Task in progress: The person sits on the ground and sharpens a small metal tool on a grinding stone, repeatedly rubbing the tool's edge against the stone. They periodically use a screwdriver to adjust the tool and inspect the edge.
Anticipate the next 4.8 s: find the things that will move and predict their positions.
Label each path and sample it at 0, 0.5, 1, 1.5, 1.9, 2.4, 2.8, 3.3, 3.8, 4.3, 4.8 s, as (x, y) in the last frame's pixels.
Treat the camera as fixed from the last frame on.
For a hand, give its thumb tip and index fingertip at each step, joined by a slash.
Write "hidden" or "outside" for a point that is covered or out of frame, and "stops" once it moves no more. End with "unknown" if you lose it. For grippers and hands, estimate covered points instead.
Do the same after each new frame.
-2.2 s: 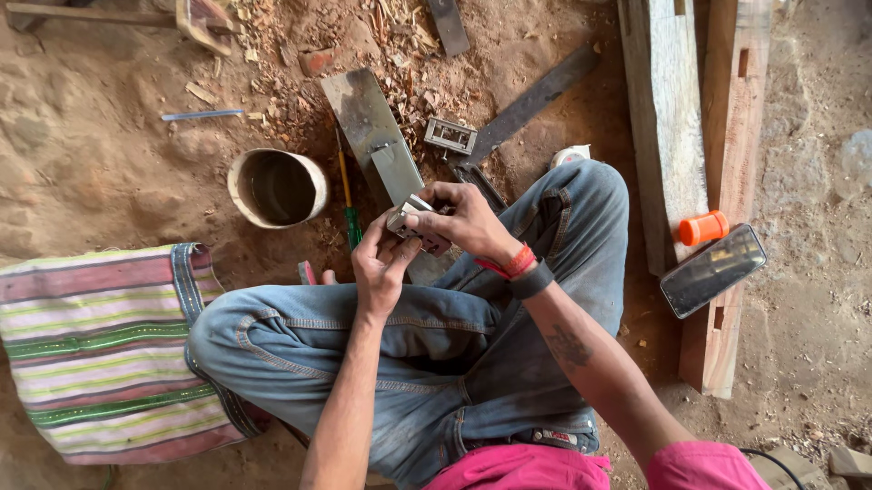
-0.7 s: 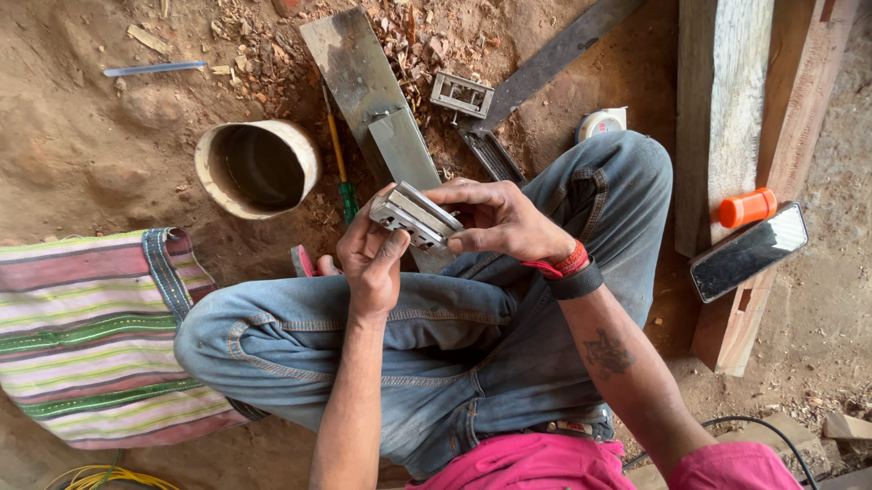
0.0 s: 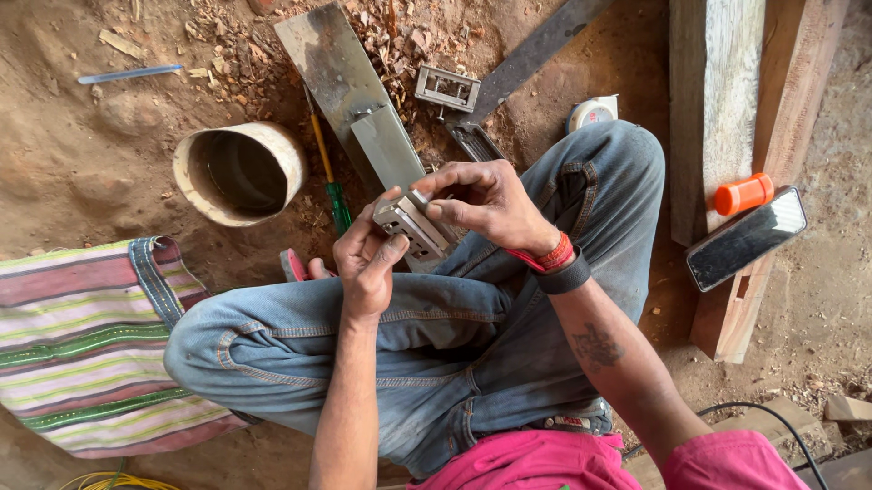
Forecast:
metal blade holder jig: (411, 226) (407, 218) (397, 181) (393, 187) (399, 148) (397, 151) (402, 150) (400, 148) (397, 135) (389, 129) (383, 127)
left hand: (400, 237)/(393, 192) (394, 230)/(386, 186) (378, 190)/(377, 157) (370, 179)/(383, 154) (377, 173)/(377, 149) (399, 195)/(387, 129) (402, 190)/(390, 132) (403, 166)/(389, 120) (405, 160)/(384, 116) (393, 154)/(388, 124) (392, 159)/(383, 129)
right hand: (432, 209)/(417, 189) (437, 209)/(413, 180) (439, 145)/(424, 128) (421, 181)/(403, 150) (423, 161)/(420, 146) (423, 149)/(418, 138) (435, 172)/(413, 128) (425, 234)/(414, 150) (422, 241)/(412, 151) (423, 213)/(402, 134) (418, 219)/(406, 132)

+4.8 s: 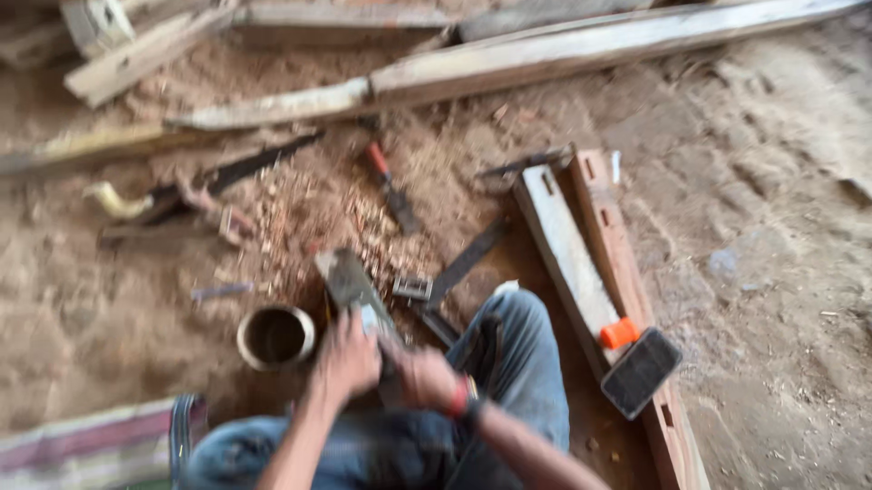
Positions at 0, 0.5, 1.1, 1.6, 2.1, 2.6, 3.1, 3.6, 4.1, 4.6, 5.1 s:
metal blade holder jig: (369, 325) (373, 327) (366, 302) stops
left hand: (374, 346)/(369, 327) (376, 346)/(372, 327) (367, 318)/(367, 304) (366, 323)/(364, 309) (368, 317)/(365, 308) (367, 318)/(367, 302) (368, 324)/(364, 304) (362, 323)/(361, 305) (368, 325)/(363, 305) (365, 325)/(363, 307) (369, 327)/(366, 313)
right hand: (394, 393)/(384, 327) (396, 359)/(384, 336) (394, 329)/(377, 302) (381, 349)/(373, 306) (374, 351)/(373, 300) (375, 363)/(374, 303) (381, 352)/(372, 298) (371, 364)/(368, 297) (368, 365)/(368, 299) (374, 364)/(371, 301) (370, 377)/(373, 309)

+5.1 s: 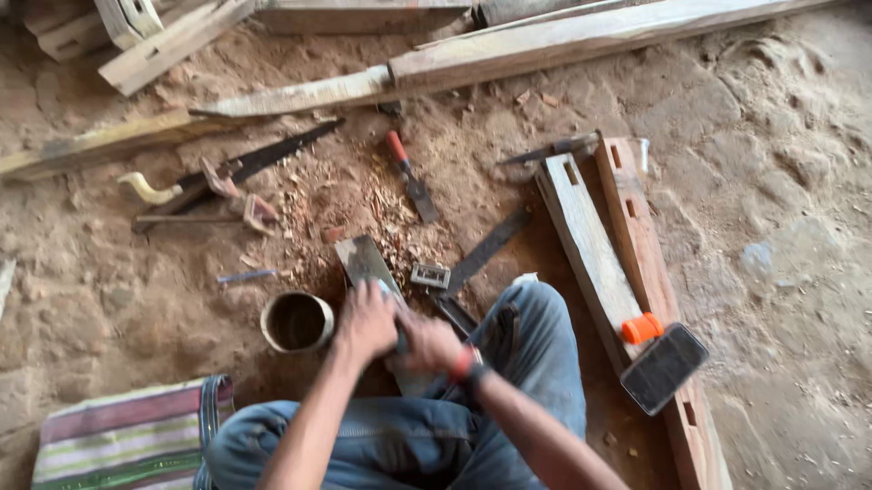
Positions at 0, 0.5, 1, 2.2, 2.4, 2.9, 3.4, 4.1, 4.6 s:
metal blade holder jig: (386, 293) (387, 291) (392, 291) (389, 301) (405, 336) (403, 334) (401, 331) (381, 285) (379, 279)
left hand: (388, 317)/(386, 303) (388, 314)/(387, 297) (387, 310)/(387, 299) (387, 323)/(382, 317) (402, 358)/(401, 332) (398, 354)/(397, 337) (399, 352)/(399, 331) (388, 310)/(383, 285) (382, 305)/(380, 286)
right hand: (389, 367)/(392, 300) (402, 359)/(396, 296) (400, 360)/(399, 295) (398, 366)/(394, 307) (407, 415)/(411, 343) (409, 412)/(410, 339) (413, 410)/(411, 341) (402, 353)/(397, 292) (396, 349)/(393, 287)

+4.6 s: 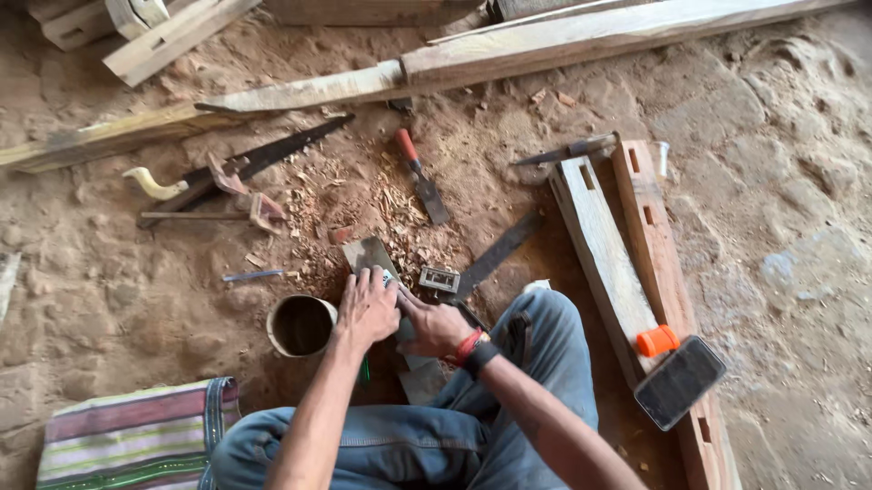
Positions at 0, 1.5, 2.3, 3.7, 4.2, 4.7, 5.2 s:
metal blade holder jig: (388, 282) (380, 285) (290, 328) (300, 329) (303, 329) (398, 334) (454, 308)
left hand: (391, 308)/(389, 288) (380, 310)/(371, 282) (257, 335)/(287, 318) (270, 338)/(292, 315) (273, 339)/(292, 316) (359, 339)/(397, 324) (376, 338)/(365, 335)
right hand: (405, 353)/(402, 290) (389, 353)/(386, 288) (513, 345)/(401, 332) (476, 339)/(473, 390) (495, 344)/(483, 398) (428, 356)/(421, 322) (478, 301)/(462, 296)

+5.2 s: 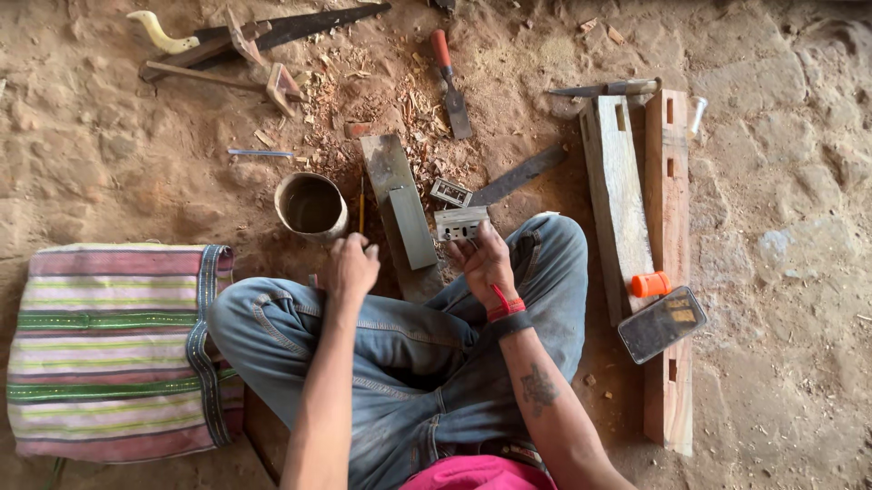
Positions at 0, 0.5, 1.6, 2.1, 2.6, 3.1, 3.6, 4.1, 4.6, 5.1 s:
metal blade holder jig: (462, 223) (468, 229) (479, 245) (473, 238) (478, 237) (469, 249) (464, 256) (461, 260) (460, 266) (468, 253)
yellow screwdriver with green handle: (361, 218) (364, 218) (389, 203) (458, 285) (462, 288) (448, 285) (446, 297) (437, 315) (437, 322) (443, 314)
left hand: (376, 242)/(365, 238) (362, 254)/(353, 239) (379, 239)/(372, 219) (407, 341)/(404, 320) (412, 341)/(410, 320) (398, 341)/(397, 318) (405, 350)/(402, 327) (411, 359)/(405, 336) (410, 368)/(407, 349) (409, 362)/(400, 354)
right hand: (487, 220)/(471, 214) (504, 217)/(475, 212) (502, 218)/(477, 210) (485, 206)/(456, 215) (490, 207)/(460, 212) (471, 214)/(441, 229) (459, 223)/(436, 244) (452, 231)/(433, 254) (448, 236)/(432, 261) (465, 220)/(441, 243)

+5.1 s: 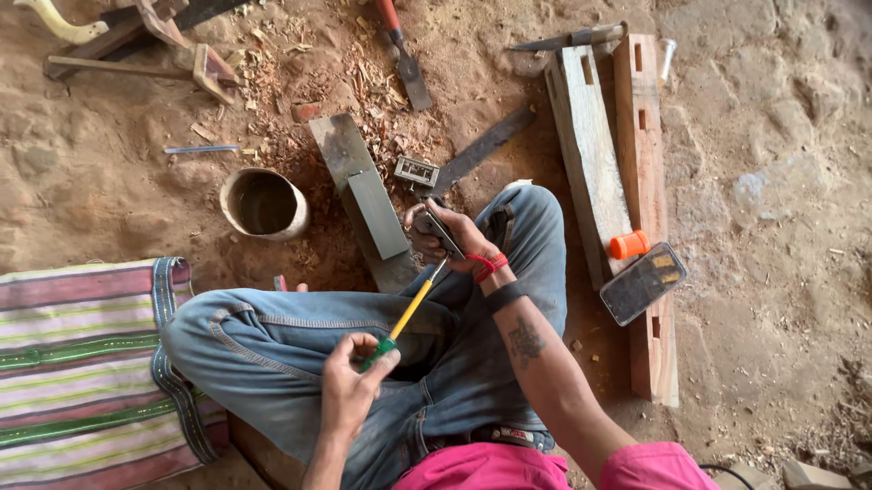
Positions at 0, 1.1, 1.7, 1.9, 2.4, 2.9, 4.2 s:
yellow screwdriver with green handle: (405, 318) (393, 294) (394, 292) (380, 292) (387, 306) (384, 300) (336, 214)
left hand: (390, 352)/(381, 344) (380, 327)/(373, 309) (382, 329)/(374, 309) (365, 325)/(348, 301) (358, 339)/(371, 329) (352, 321)/(371, 337) (407, 231)/(400, 231)
right hand: (431, 198)/(410, 225) (440, 194)/(416, 217) (441, 194)/(415, 217) (435, 199)/(409, 224) (428, 212)/(408, 240) (431, 201)/(405, 227) (417, 198)/(412, 194)

